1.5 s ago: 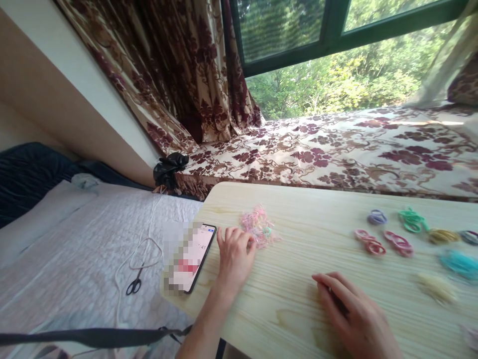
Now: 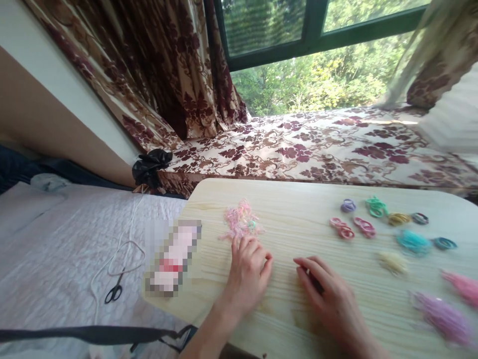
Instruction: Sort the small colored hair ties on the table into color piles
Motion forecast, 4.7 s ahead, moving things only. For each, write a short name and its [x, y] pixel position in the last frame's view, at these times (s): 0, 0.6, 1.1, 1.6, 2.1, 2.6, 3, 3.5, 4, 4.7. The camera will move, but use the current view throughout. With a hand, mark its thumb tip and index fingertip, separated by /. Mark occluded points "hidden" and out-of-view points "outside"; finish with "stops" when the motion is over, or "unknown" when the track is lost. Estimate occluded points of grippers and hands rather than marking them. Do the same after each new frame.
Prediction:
small pink hair tie: [271, 256] [293, 268] [316, 277] outside hidden hidden hidden hidden hidden hidden
left hand: [271, 257]/[273, 263] [286, 267]/[288, 274] [276, 260]/[280, 262] [284, 262]/[287, 264] [261, 252]/[264, 253] [239, 243]/[244, 243] [250, 233]/[253, 235] [260, 229]/[265, 231] [251, 226]/[256, 228] [263, 231]/[263, 234]
right hand: [302, 269]/[293, 261] [302, 270]/[295, 270] [320, 279]/[314, 284] outside outside/[470, 287] [300, 271]/[293, 260] [301, 270]/[294, 263] stops

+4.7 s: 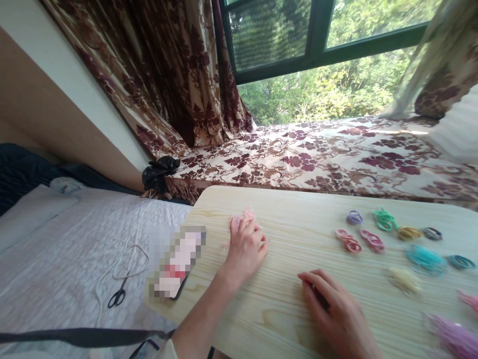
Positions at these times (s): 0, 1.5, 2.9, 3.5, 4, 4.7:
small pink hair tie: [267, 240] [298, 272] [475, 320] outside hidden hidden
left hand: [265, 240]/[265, 243] [293, 273]/[297, 278] [282, 269]/[291, 271] [279, 268]/[285, 265] [256, 252]/[263, 251] [246, 227]/[247, 232]
right hand: [305, 283]/[297, 277] [308, 282]/[301, 270] outside/[472, 321] outside [343, 292]/[335, 279] [308, 289]/[300, 281]

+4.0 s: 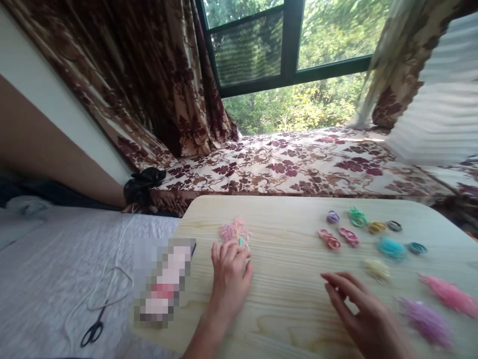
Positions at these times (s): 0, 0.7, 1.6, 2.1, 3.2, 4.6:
left hand: [247, 258]/[254, 257] [237, 235]/[238, 239] [240, 237]/[243, 240] [235, 273]/[241, 272] [237, 280]/[241, 279] [232, 280]/[239, 276]
right hand: [328, 287]/[321, 276] [297, 288]/[290, 281] stops

